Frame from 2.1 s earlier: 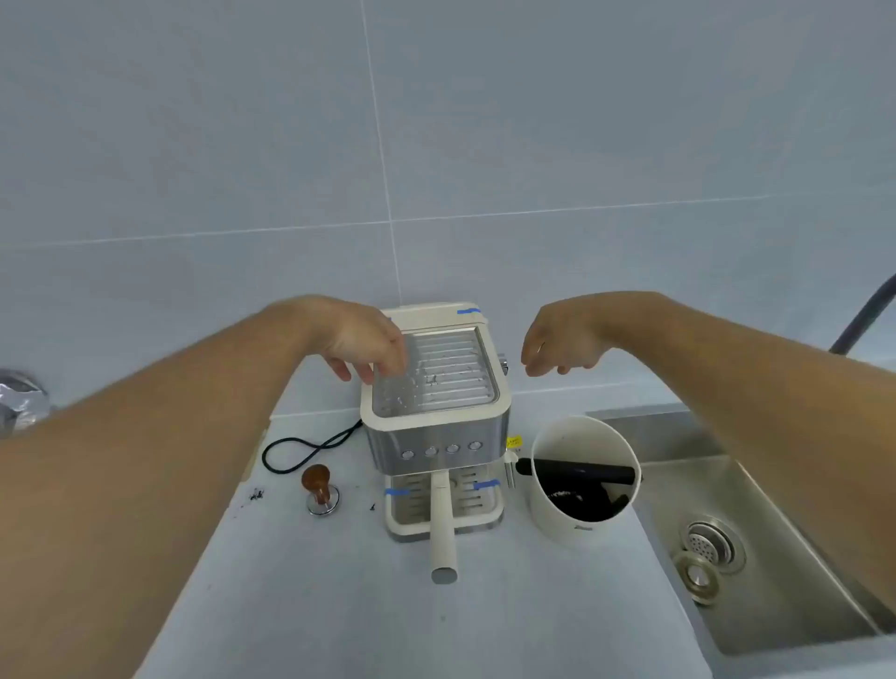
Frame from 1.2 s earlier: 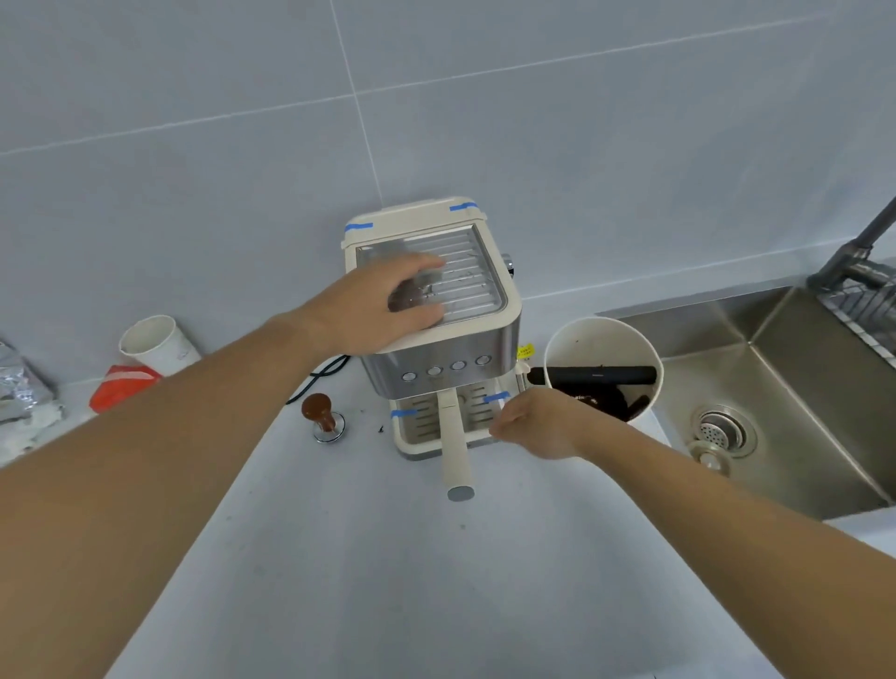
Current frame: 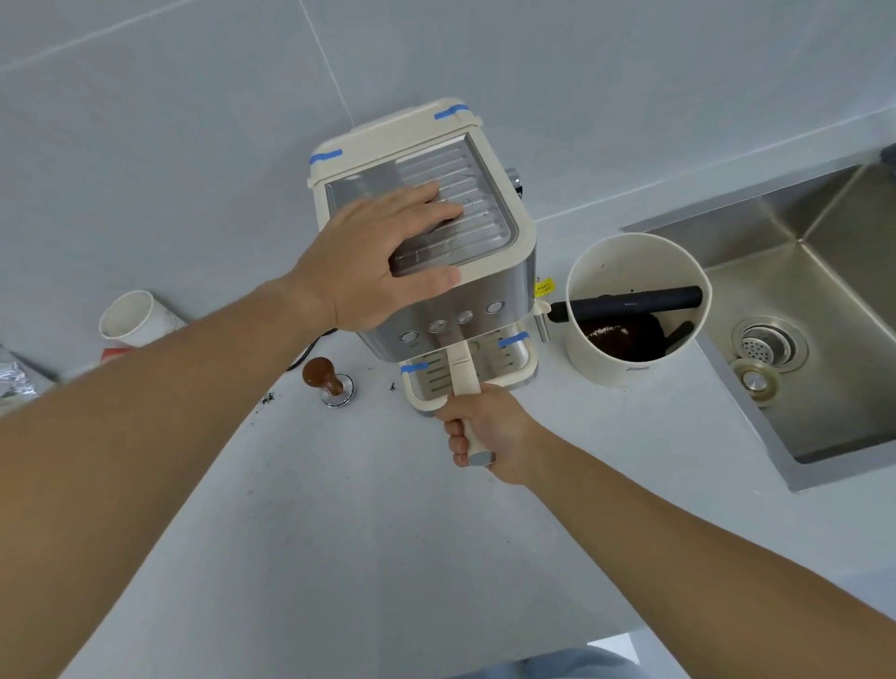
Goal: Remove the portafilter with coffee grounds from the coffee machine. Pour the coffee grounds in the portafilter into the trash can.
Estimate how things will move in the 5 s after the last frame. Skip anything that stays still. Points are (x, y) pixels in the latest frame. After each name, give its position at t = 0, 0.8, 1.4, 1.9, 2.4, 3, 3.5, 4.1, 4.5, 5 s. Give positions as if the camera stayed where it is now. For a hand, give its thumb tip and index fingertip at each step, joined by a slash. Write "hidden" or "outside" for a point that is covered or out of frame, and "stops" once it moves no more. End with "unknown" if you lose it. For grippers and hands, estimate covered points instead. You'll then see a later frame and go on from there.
portafilter with cream handle: (463, 372) (436, 377) (408, 373) (392, 377) (424, 407) (461, 457) (516, 466) (642, 417) (724, 336) (720, 309)
left hand: (456, 269)/(455, 204) (458, 270)/(457, 204) (456, 267)/(456, 202) (455, 262)/(453, 201) (452, 263)/(454, 203) (452, 267)/(452, 204) (455, 269)/(456, 202) (456, 266)/(455, 200) (480, 236)/(469, 192) (506, 216)/(488, 174)
right hand: (441, 420)/(437, 409) (409, 421)/(414, 413) (372, 402)/(375, 396) (356, 377)/(367, 378) (378, 429)/(388, 433) (417, 495)/(437, 498) (472, 505)/(494, 509) (591, 455)/(599, 450) (682, 372)/(669, 368) (678, 370)/(676, 338)

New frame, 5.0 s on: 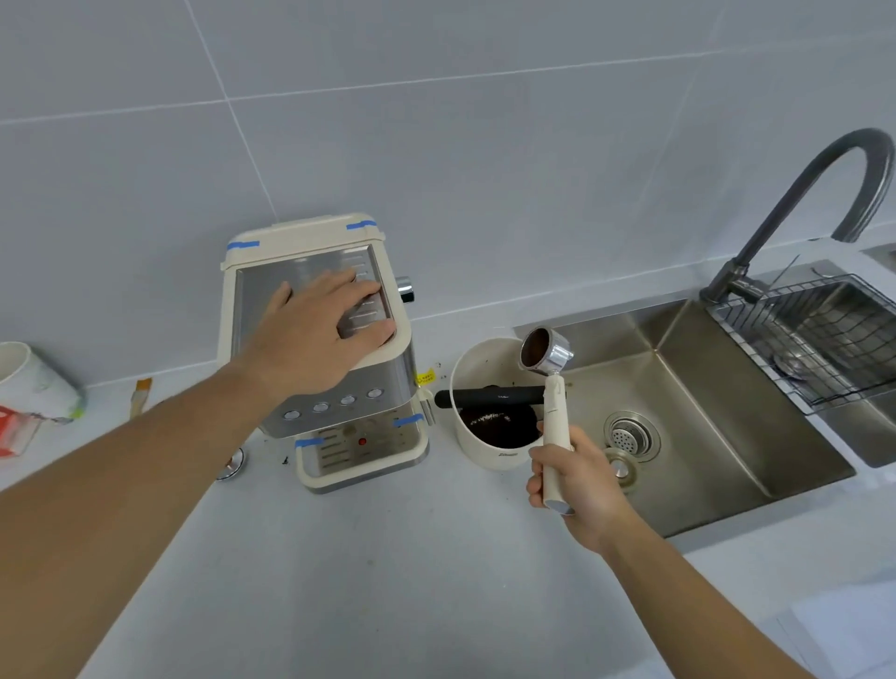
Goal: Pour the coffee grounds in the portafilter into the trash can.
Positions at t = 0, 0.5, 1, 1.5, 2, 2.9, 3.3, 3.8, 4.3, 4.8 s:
portafilter with cream handle: (556, 409) (523, 396) (525, 401) (524, 401) (526, 400) (534, 402) (521, 410) (538, 433) (554, 422) (616, 379)
left hand: (388, 319)/(380, 281) (387, 313)/(382, 285) (388, 311)/(380, 283) (386, 311)/(381, 281) (386, 311)/(380, 279) (386, 316)/(379, 280) (387, 316)/(377, 280) (400, 313)/(395, 284) (387, 319)/(381, 287) (400, 314)/(400, 307)
right hand: (530, 457)/(532, 429) (518, 448)/(522, 418) (515, 453)/(527, 423) (519, 465)/(527, 428) (518, 462)/(529, 426) (525, 440)/(542, 423) (520, 446)/(515, 435) (543, 462)/(513, 461) (553, 452)/(535, 449) (620, 408)/(603, 408)

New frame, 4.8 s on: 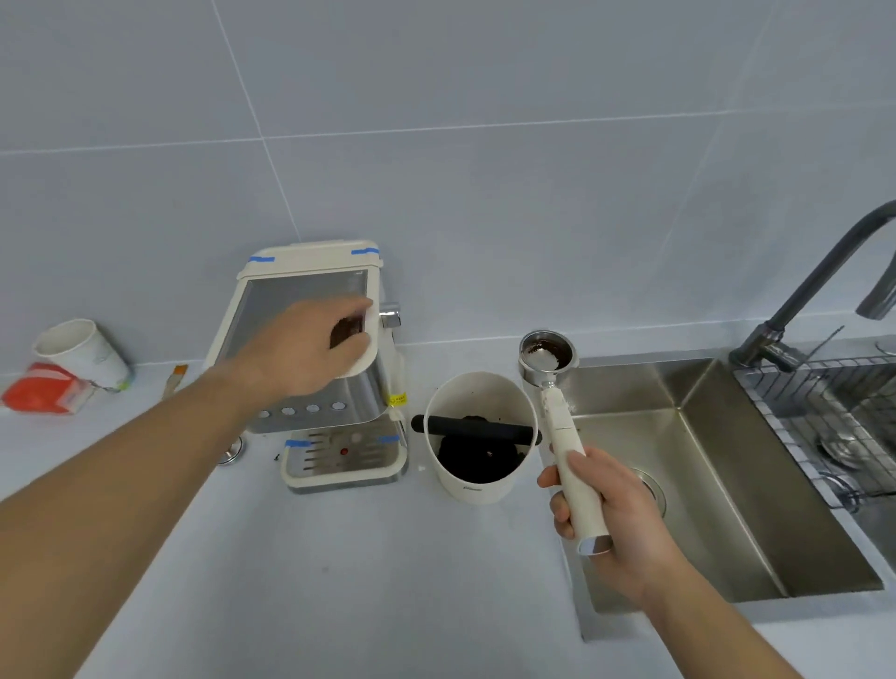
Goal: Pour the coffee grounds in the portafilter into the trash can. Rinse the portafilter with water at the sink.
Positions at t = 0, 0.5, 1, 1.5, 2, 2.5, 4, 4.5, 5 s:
portafilter with cream handle: (563, 428) (681, 415) (790, 425) (803, 417) (800, 416) (799, 411) (803, 404) (817, 403) (797, 399)
left hand: (366, 336)/(371, 330) (655, 391)/(658, 405) (792, 408)/(791, 422) (806, 408)/(809, 412) (807, 403)/(814, 405) (803, 402)/(816, 398) (811, 398)/(821, 393) (825, 392)/(834, 395) (813, 389)/(823, 394)
right hand: (560, 458)/(547, 455) (683, 447)/(671, 446) (805, 455)/(786, 458) (825, 480)/(812, 450) (858, 384)/(849, 373) (842, 331)/(834, 329) (846, 336)/(838, 336) stops

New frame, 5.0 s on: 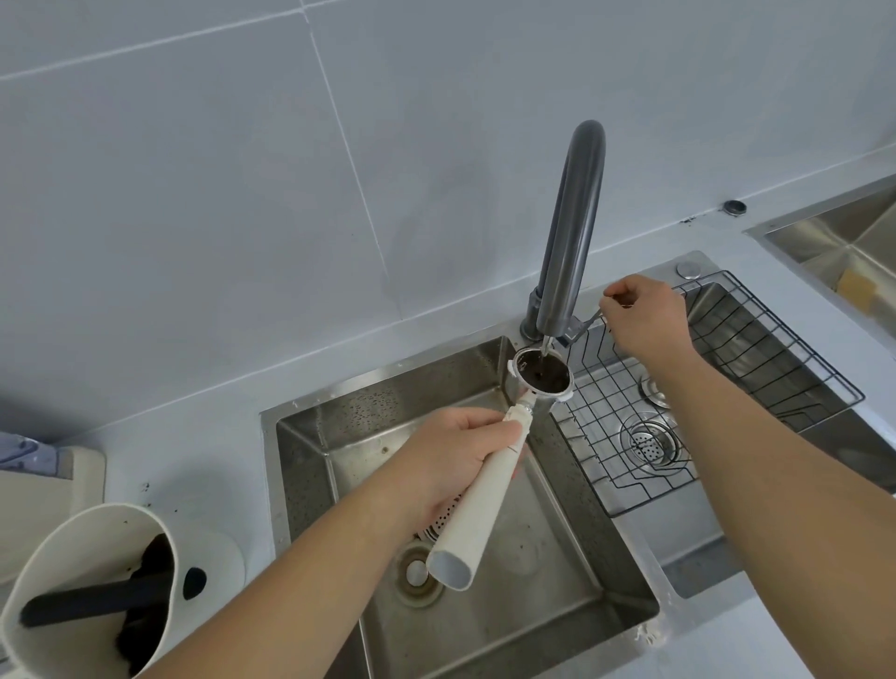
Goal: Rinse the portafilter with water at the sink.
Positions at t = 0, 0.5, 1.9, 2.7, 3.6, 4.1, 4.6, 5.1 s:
portafilter with cream handle: (504, 451) (494, 453) (478, 470) (502, 465) (495, 465) (502, 460) (479, 478) (477, 473)
left hand: (522, 430)/(535, 434) (506, 441)/(521, 429) (491, 458)/(514, 446) (509, 447)/(522, 451) (515, 447)/(522, 443) (516, 444)/(521, 441) (491, 466)/(505, 461) (488, 460)/(500, 451)

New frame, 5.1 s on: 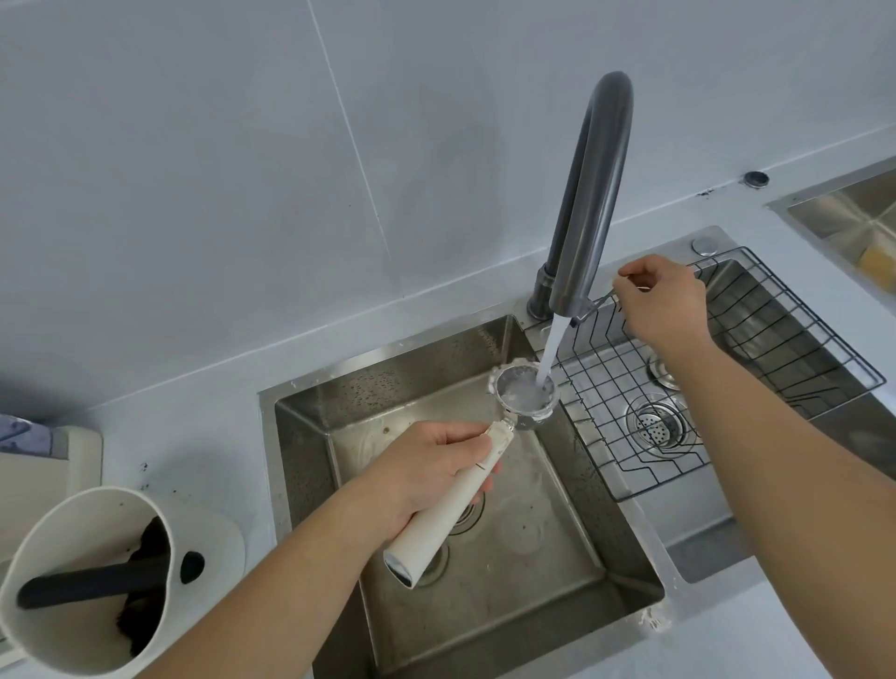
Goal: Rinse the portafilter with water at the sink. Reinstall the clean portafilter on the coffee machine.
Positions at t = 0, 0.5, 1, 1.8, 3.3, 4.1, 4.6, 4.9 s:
portafilter with cream handle: (482, 459) (484, 452) (444, 434) (418, 398) (406, 489) (223, 634) outside outside
left hand: (493, 446)/(506, 436) (493, 440)/(509, 425) (463, 422)/(465, 394) (436, 413)/(443, 379) (415, 470)/(418, 459) (248, 575)/(259, 585) outside outside
right hand: (623, 276)/(621, 273) (611, 261)/(618, 259) (610, 262)/(617, 262) (611, 263)/(618, 260) (529, 481)/(523, 469) outside outside outside

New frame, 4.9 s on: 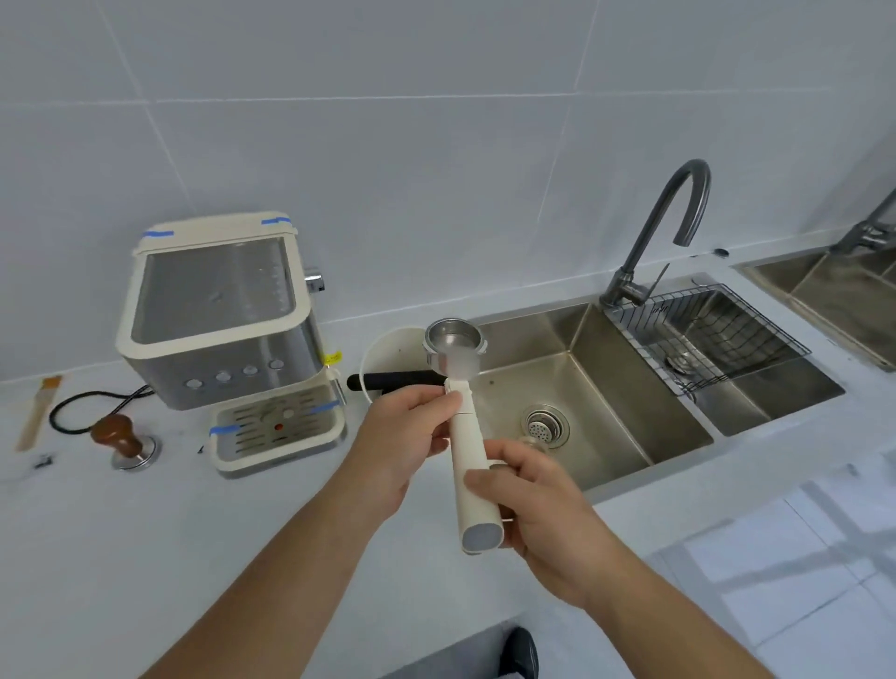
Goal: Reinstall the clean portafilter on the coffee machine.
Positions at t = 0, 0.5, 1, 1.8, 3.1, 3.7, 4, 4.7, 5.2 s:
portafilter with cream handle: (463, 421) (321, 490) (243, 526) (260, 458) (201, 425) (180, 424) (193, 428) (248, 427) (251, 426)
left hand: (457, 398)/(466, 402) (317, 471)/(329, 466) (226, 494)/(232, 486) (252, 309)/(254, 286) (250, 305)/(251, 275) (250, 305)/(251, 275) (249, 304)/(251, 275) (245, 310)/(254, 279) (242, 309)/(252, 280)
right hand: (465, 481)/(452, 457) (314, 567)/(307, 537) (232, 608)/(236, 570) (246, 503)/(249, 479) (146, 455)/(184, 428) (132, 441)/(175, 427) (150, 457)/(181, 424) (230, 469)/(221, 432) (238, 469)/(231, 457)

